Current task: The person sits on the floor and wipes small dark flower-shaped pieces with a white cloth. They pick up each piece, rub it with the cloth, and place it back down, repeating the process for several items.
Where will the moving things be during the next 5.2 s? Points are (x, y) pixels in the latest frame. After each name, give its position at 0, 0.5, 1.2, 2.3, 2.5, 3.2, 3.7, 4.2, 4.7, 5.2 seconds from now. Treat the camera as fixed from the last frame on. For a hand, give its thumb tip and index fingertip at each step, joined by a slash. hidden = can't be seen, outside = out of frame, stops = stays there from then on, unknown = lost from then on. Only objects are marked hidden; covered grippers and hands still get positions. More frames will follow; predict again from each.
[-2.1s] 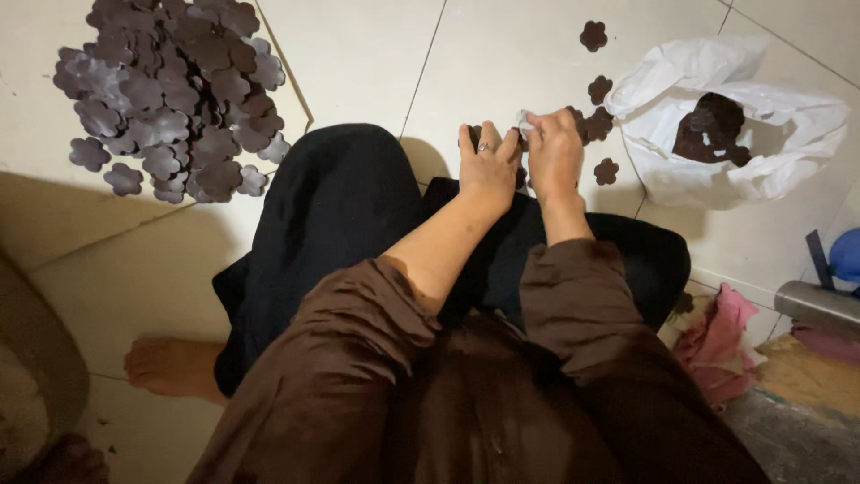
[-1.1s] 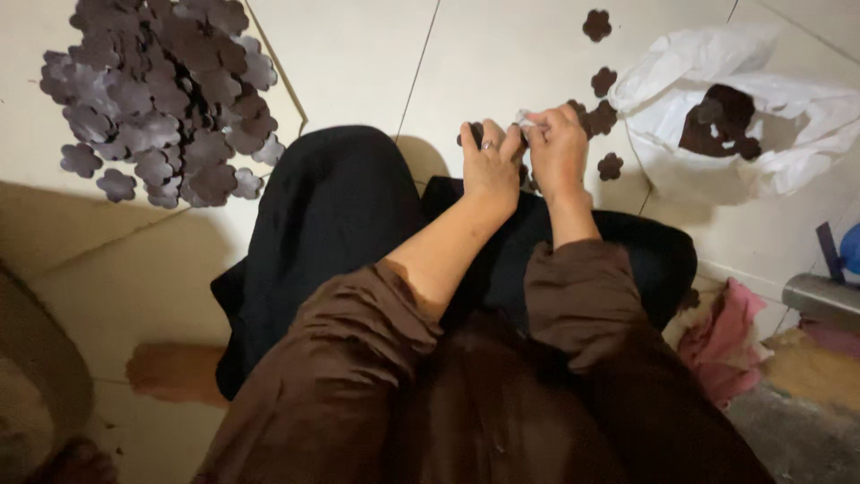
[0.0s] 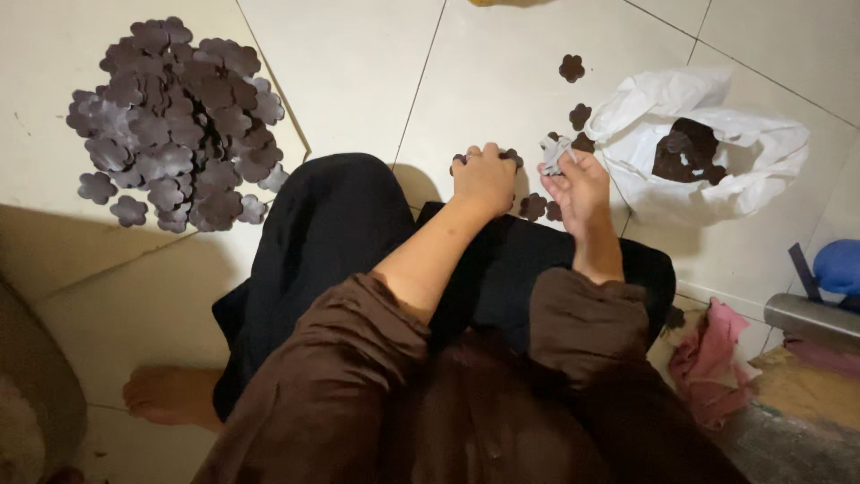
small white cloth: (552, 155) (546, 150) (527, 133) (536, 135) (539, 128) (530, 124) (537, 128) (530, 124) (539, 127) (539, 119)
left hand: (504, 189)/(503, 172) (539, 153)/(527, 152) (523, 139)/(520, 132) (524, 140)/(522, 142) (528, 137)/(522, 139) (534, 129)/(529, 133) (538, 133)/(525, 140) (534, 130)/(532, 128) (537, 134)/(529, 134) (540, 123)/(540, 123)
right hand: (562, 151)/(556, 150) (550, 158)/(550, 145) (534, 145)/(537, 126) (547, 133)/(555, 125) (548, 132)/(554, 126) (548, 132)/(549, 125) (539, 135)/(552, 127) (546, 128)/(548, 122) (539, 134)/(549, 127) (549, 130)/(555, 113)

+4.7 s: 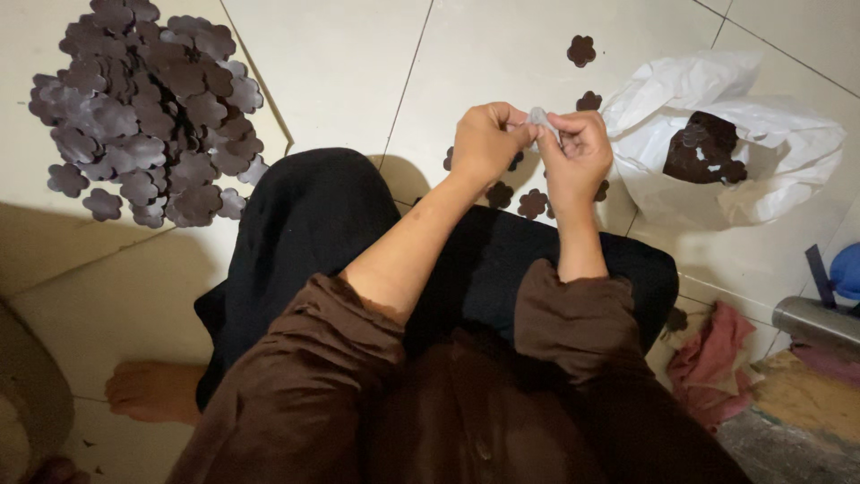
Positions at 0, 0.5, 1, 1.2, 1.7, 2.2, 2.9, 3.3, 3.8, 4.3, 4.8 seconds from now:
small white cloth: (540, 120) (541, 112) (544, 119) (549, 126) (537, 117) (536, 150) (518, 147) (515, 149) (518, 152) stops
left hand: (538, 127)/(530, 127) (541, 117)/(542, 116) (535, 121)/(529, 126) (543, 122)/(533, 129) (532, 124)/(531, 120) (488, 200)/(507, 159) (488, 205)/(489, 198) (485, 210)/(500, 176) (491, 207)/(506, 157) stops
right hand: (540, 127)/(552, 120) (551, 125)/(559, 105) (541, 126)/(553, 119) (543, 131)/(551, 128) (542, 128)/(543, 111) (517, 150)/(520, 136) (506, 141)/(508, 137) (501, 145)/(503, 142) (516, 154)/(520, 148) stops

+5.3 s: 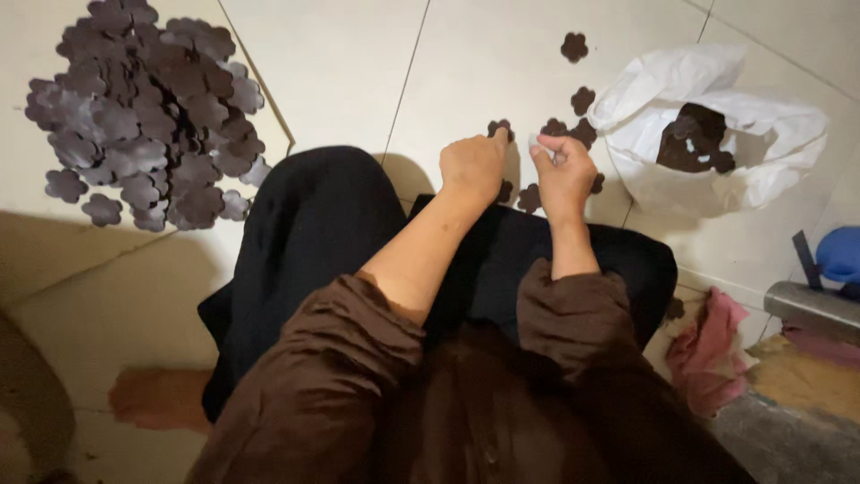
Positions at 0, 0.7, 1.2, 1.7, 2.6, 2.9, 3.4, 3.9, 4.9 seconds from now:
small white cloth: (537, 144) (530, 144) (532, 144) (517, 149) (512, 162) (518, 147) (519, 139) (513, 138) (559, 124)
dark flower-shaped piece: (500, 132) (502, 142) (503, 142) (502, 141) (504, 140) (503, 141) (503, 141) (503, 140) (525, 143)
left hand: (488, 165)/(493, 142) (484, 162)/(493, 141) (477, 188)/(489, 135) (481, 193)/(490, 134) (482, 190)/(491, 133) (480, 192)/(491, 133) (481, 190)/(491, 133) (482, 187)/(491, 133) (511, 139)/(507, 141)
right hand: (535, 148)/(542, 139) (518, 141)/(525, 131) (523, 142)/(528, 139) (512, 147)/(518, 145) (505, 162)/(507, 155) (511, 148)/(515, 144) (516, 137)/(517, 133) (508, 140)/(509, 132) (557, 125)/(562, 120)

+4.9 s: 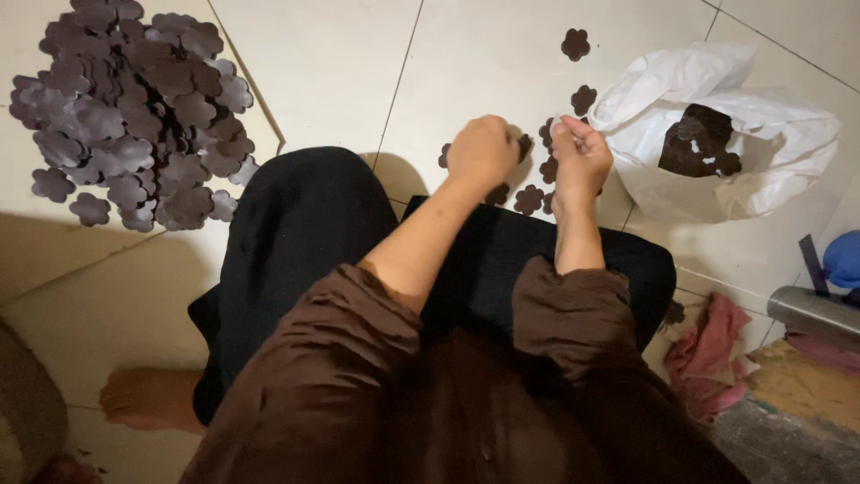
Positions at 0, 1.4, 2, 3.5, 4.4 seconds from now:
small white cloth: (558, 125) (514, 135) (507, 143) (521, 128) (523, 147)
dark flower-shaped piece: (523, 145) (503, 144) stops
left hand: (509, 140)/(504, 142) (489, 209)/(494, 144) (492, 213)/(496, 180) (495, 218)/(497, 165) (498, 215)/(498, 164)
right hand: (556, 126)/(561, 121) (504, 133)/(505, 128) (501, 141)/(503, 135) (516, 132)/(521, 128) (515, 140)/(521, 144)

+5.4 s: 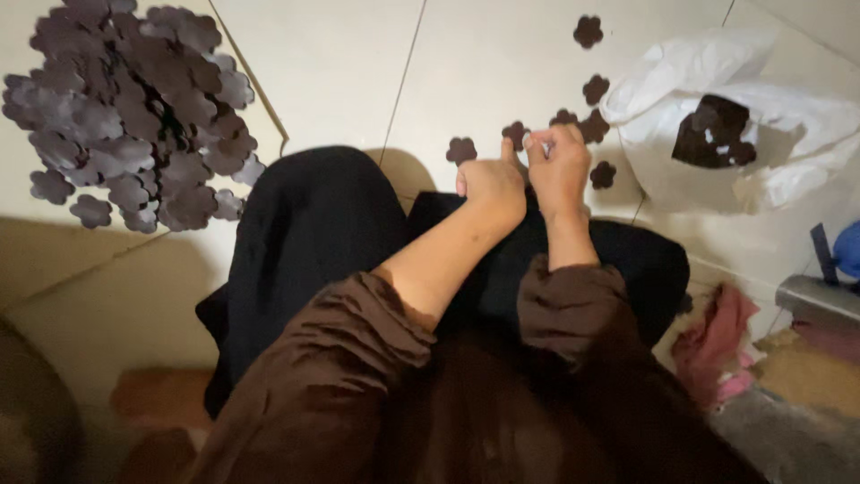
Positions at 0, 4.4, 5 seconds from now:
small white cloth: (535, 142) (527, 49) (546, 107)
right hand: (530, 140)/(537, 141) (525, 48)/(525, 41) (541, 110)/(547, 104)

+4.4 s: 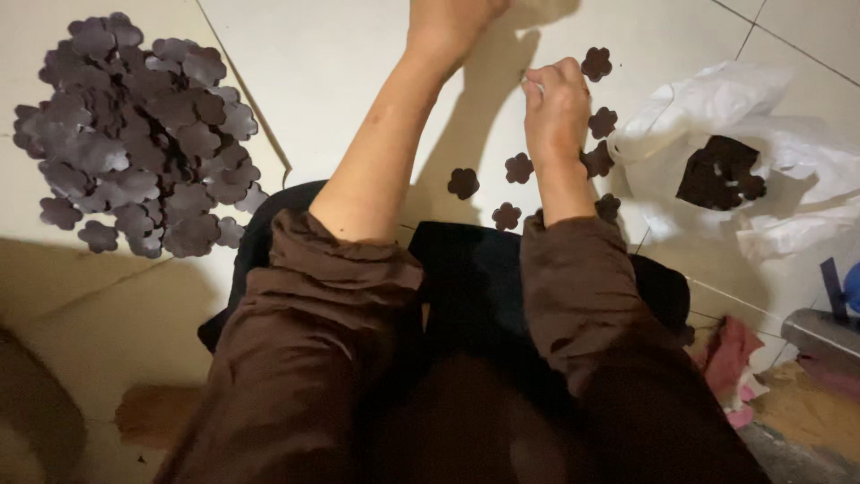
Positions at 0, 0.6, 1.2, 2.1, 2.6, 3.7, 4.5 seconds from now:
small white cloth: (531, 82) (549, 139) (540, 158) (536, 161) (543, 155) (531, 157) (527, 155)
right hand: (529, 81)/(530, 74) (544, 141)/(550, 135) (533, 160)/(538, 156) (534, 164)/(538, 161) (538, 157)/(543, 154) (529, 159)/(531, 153) (525, 152)/(529, 151)

